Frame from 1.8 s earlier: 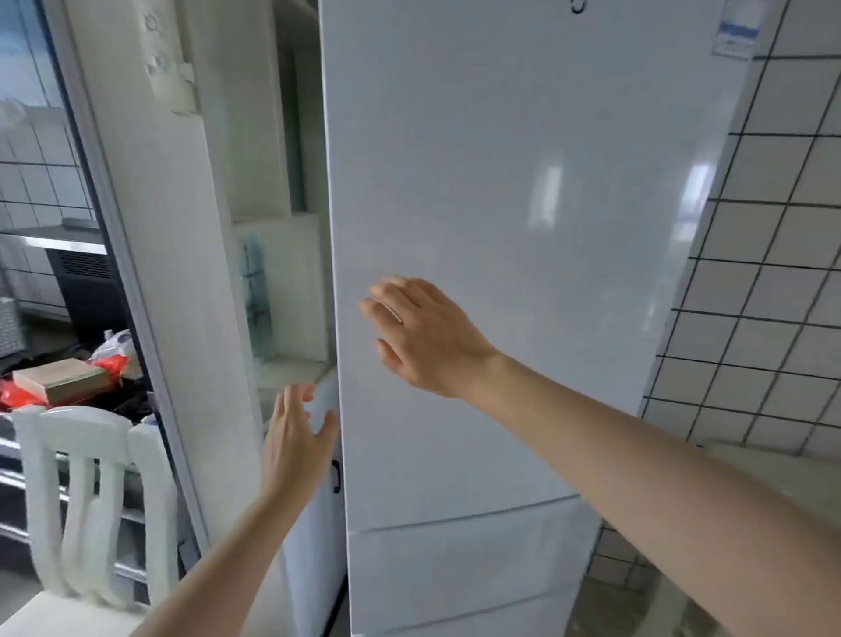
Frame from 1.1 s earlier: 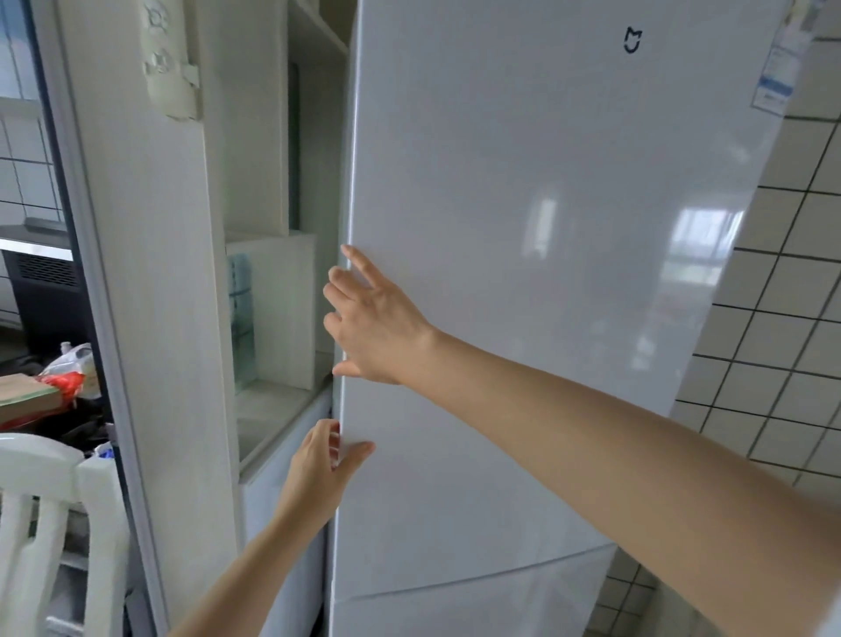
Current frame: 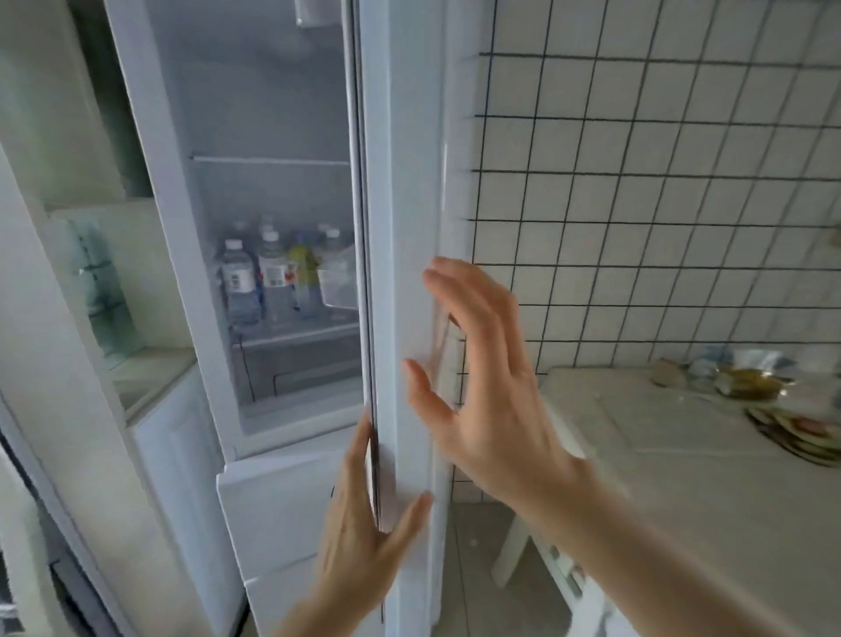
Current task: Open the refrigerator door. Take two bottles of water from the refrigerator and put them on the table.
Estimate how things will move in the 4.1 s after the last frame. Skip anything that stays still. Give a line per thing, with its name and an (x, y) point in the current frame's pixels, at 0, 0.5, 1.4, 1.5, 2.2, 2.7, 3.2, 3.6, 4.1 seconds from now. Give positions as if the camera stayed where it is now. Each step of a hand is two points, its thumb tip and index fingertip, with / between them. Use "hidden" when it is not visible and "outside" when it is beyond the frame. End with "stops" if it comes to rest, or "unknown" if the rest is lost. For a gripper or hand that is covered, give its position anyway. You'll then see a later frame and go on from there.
white upper refrigerator door: (407, 263) (584, 237) (592, 226) (590, 228) (637, 486) stops
left hand: (432, 493)/(366, 408) (675, 484)/(638, 389) (684, 415)/(717, 372) (672, 436)/(701, 393) (403, 429)/(410, 389) (274, 359)/(276, 331) (328, 310)/(317, 287) (354, 285)/(329, 260) (358, 284)/(328, 267)
right hand: (409, 350)/(430, 271) (730, 310)/(801, 258) (796, 262)/outside (798, 270)/outside (469, 327)/(471, 300) (312, 292)/(319, 274) (363, 278)/(368, 262) (363, 276)/(375, 270) (357, 275)/(373, 268)

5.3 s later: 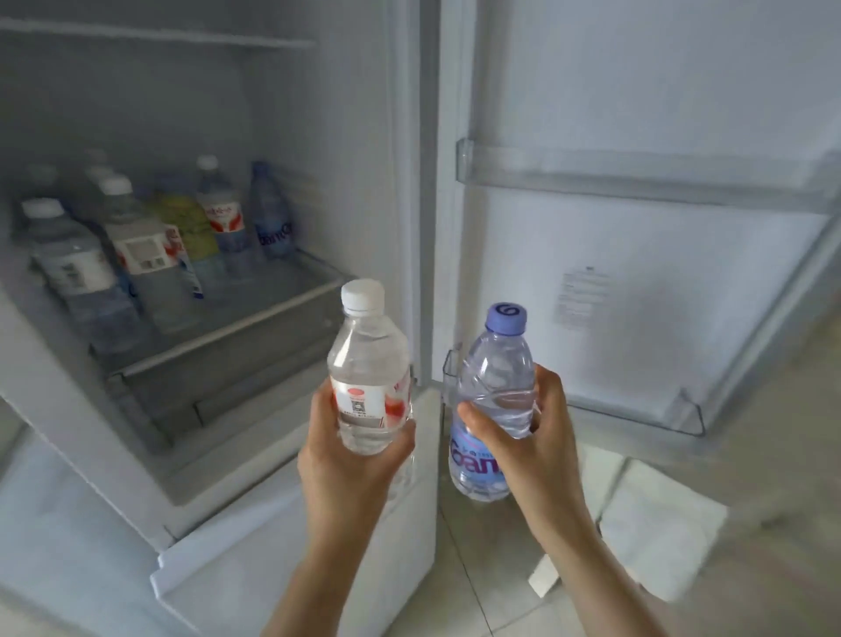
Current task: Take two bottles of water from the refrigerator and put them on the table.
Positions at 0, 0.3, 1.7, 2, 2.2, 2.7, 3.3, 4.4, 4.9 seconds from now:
small white-capped water bottle with red label: (372, 391) (571, 483) outside (784, 375) (754, 361) (684, 355) (663, 357) (675, 353) (675, 353)
blue Ganten water bottle: (491, 405) (688, 528) outside outside (792, 366) (700, 357) (671, 370) (664, 368) (664, 368)
left hand: (414, 434)/(368, 395) (606, 549)/(569, 479) outside (811, 400)/(771, 376) (777, 384)/(744, 362) (699, 362)/(665, 358) (676, 366)/(643, 358) (824, 432)/(820, 416) outside
right hand: (465, 417)/(502, 375) (676, 545)/(704, 495) outside outside (813, 367)/(818, 346) (721, 354)/(713, 335) (688, 365)/(686, 350) (811, 386)/(795, 387) outside

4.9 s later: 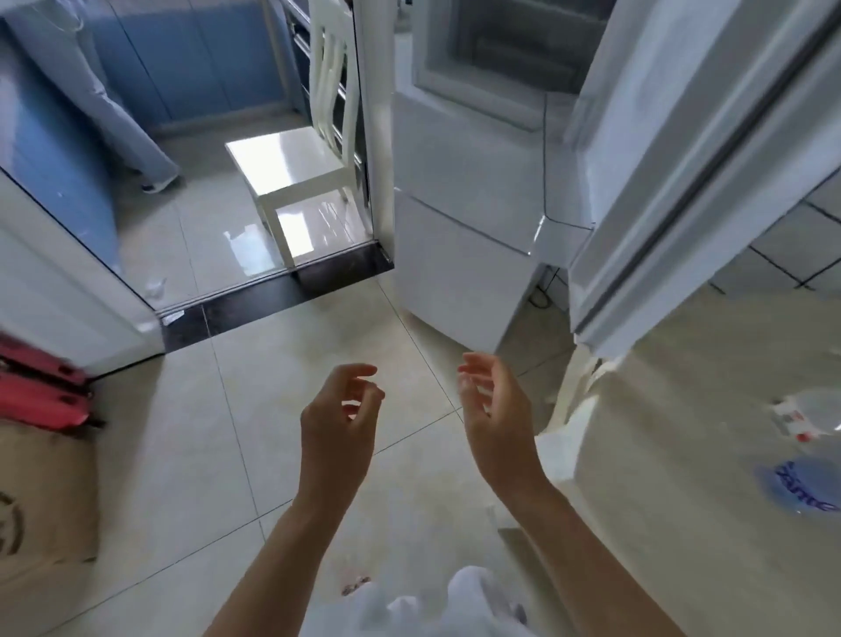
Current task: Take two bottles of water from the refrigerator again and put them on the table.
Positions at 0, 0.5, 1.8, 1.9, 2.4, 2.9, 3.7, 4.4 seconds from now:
white-capped water bottle with red barcode label: hidden hidden outside outside outside outside outside (408, 89)
clear water bottle with light blue cap: hidden hidden outside outside outside outside outside (390, 114)
left hand: (371, 388)/(378, 373) (278, 258)/(284, 250) outside outside outside outside outside (394, 127)/(426, 118)
right hand: (462, 376)/(459, 359) (376, 259)/(379, 250) outside outside outside outside outside (384, 126)/(421, 148)

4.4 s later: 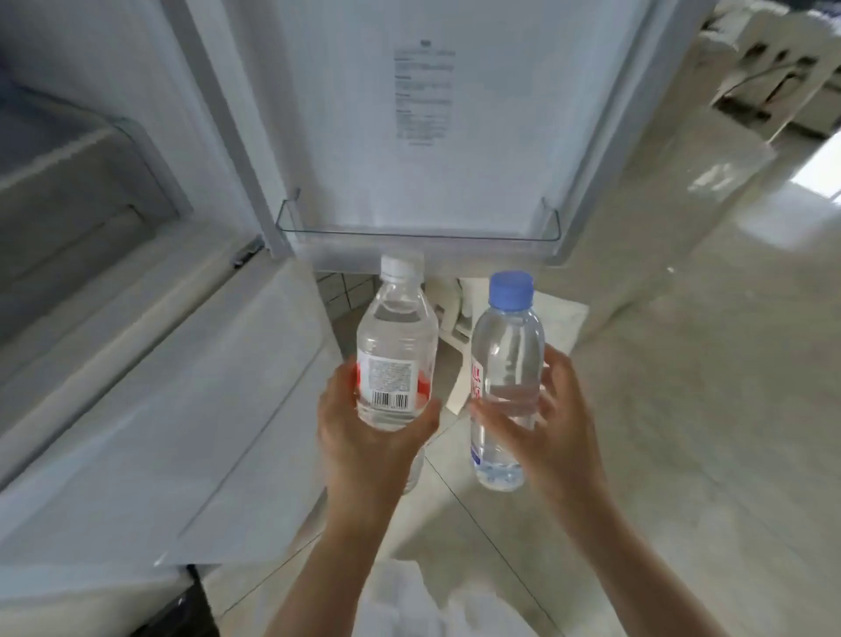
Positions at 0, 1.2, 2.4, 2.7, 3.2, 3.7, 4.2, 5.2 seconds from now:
white-capped water bottle with red barcode label: (394, 372) (824, 244) (708, 140) (648, 131) (594, 141) (578, 143) stops
clear water bottle with light blue cap: (505, 381) outside (724, 145) (669, 131) (614, 135) (588, 149) (579, 159) (579, 159)
left hand: (443, 405)/(384, 364) (828, 285)/(770, 252) (709, 169)/(682, 161) (652, 153)/(627, 151) (601, 162)/(575, 161) (585, 160)/(557, 159) (585, 175)/(562, 174) (772, 350)/(767, 341)
right hand: (468, 412)/(510, 348) outside (730, 147)/(737, 125) (673, 131)/(680, 111) (618, 137)/(621, 117) (598, 149)/(595, 130) (602, 156)/(598, 148) (756, 311)/(734, 306)

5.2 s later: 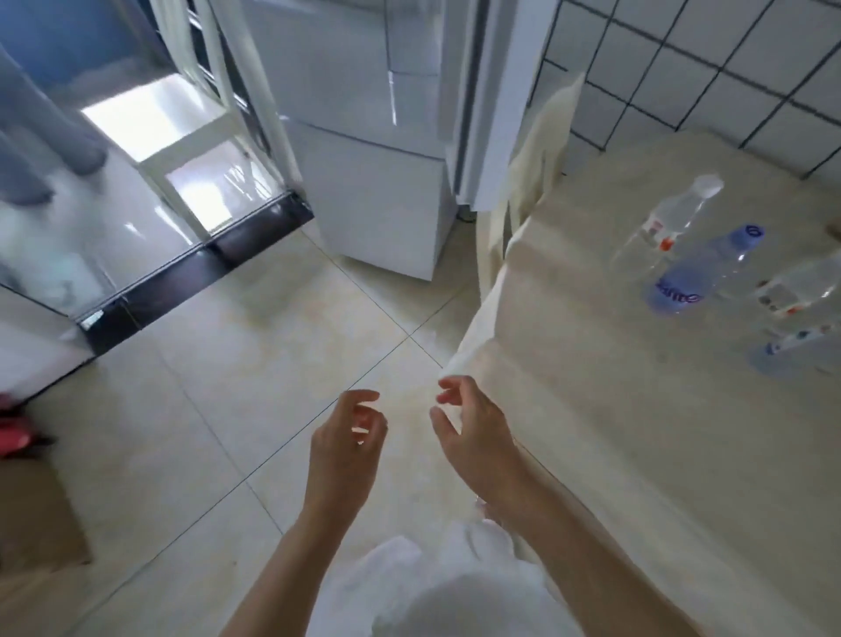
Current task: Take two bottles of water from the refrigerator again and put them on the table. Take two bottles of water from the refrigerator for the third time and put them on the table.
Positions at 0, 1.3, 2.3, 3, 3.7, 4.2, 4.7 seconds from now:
left hand: (377, 421)/(380, 401) (200, 33)/(203, 25) outside outside outside outside outside
right hand: (429, 407)/(436, 382) (252, 12)/(259, 2) outside outside outside outside outside

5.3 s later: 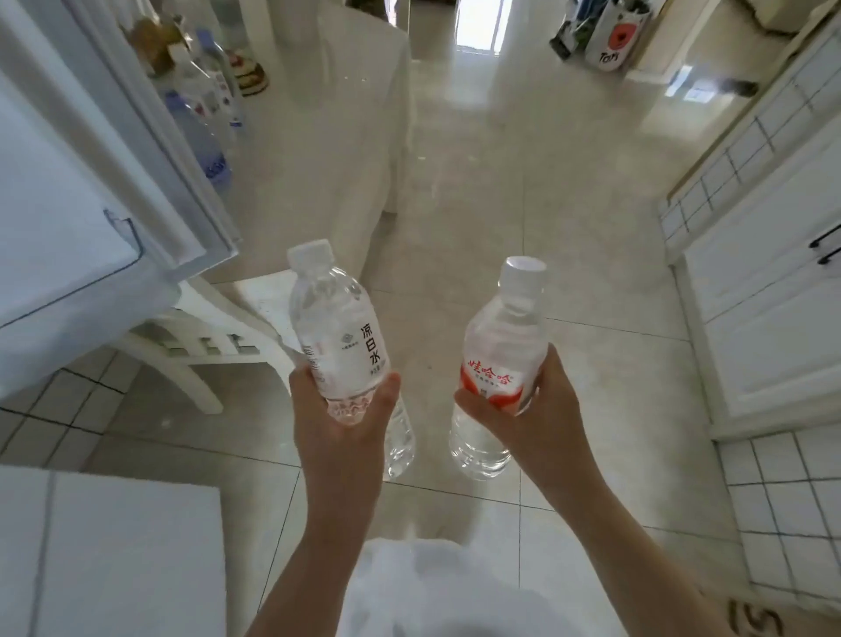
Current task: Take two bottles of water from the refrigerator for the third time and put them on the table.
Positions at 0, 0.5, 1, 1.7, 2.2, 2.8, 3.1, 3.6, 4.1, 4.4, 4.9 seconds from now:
white-capped water bottle with white label: (348, 357) (439, 215) (425, 100) (364, 50) (256, 61) (232, 95) (237, 106) (247, 116) stops
white-capped water bottle with red Wahaha label: (498, 372) (531, 233) (489, 110) (409, 32) (296, 35) (250, 68) (259, 87) (263, 94) (261, 101) stops
left hand: (393, 375)/(343, 357) (464, 244)/(429, 222) (445, 126)/(415, 109) (388, 74)/(354, 60) (286, 78)/(251, 67) (256, 100)/(226, 103) (256, 108)/(227, 113) (265, 118)/(238, 121) (271, 120)/(245, 124) (297, 127)/(284, 121) (426, 231)/(421, 231)
right hand: (453, 399)/(501, 348) (501, 251)/(527, 228) (468, 130)/(490, 111) (403, 48)/(408, 28) (303, 56)/(295, 22) (265, 83)/(246, 57) (268, 95)/(250, 78) (273, 103)/(252, 79) (299, 107)/(280, 104) (306, 113)/(284, 115) (402, 200)/(378, 208)

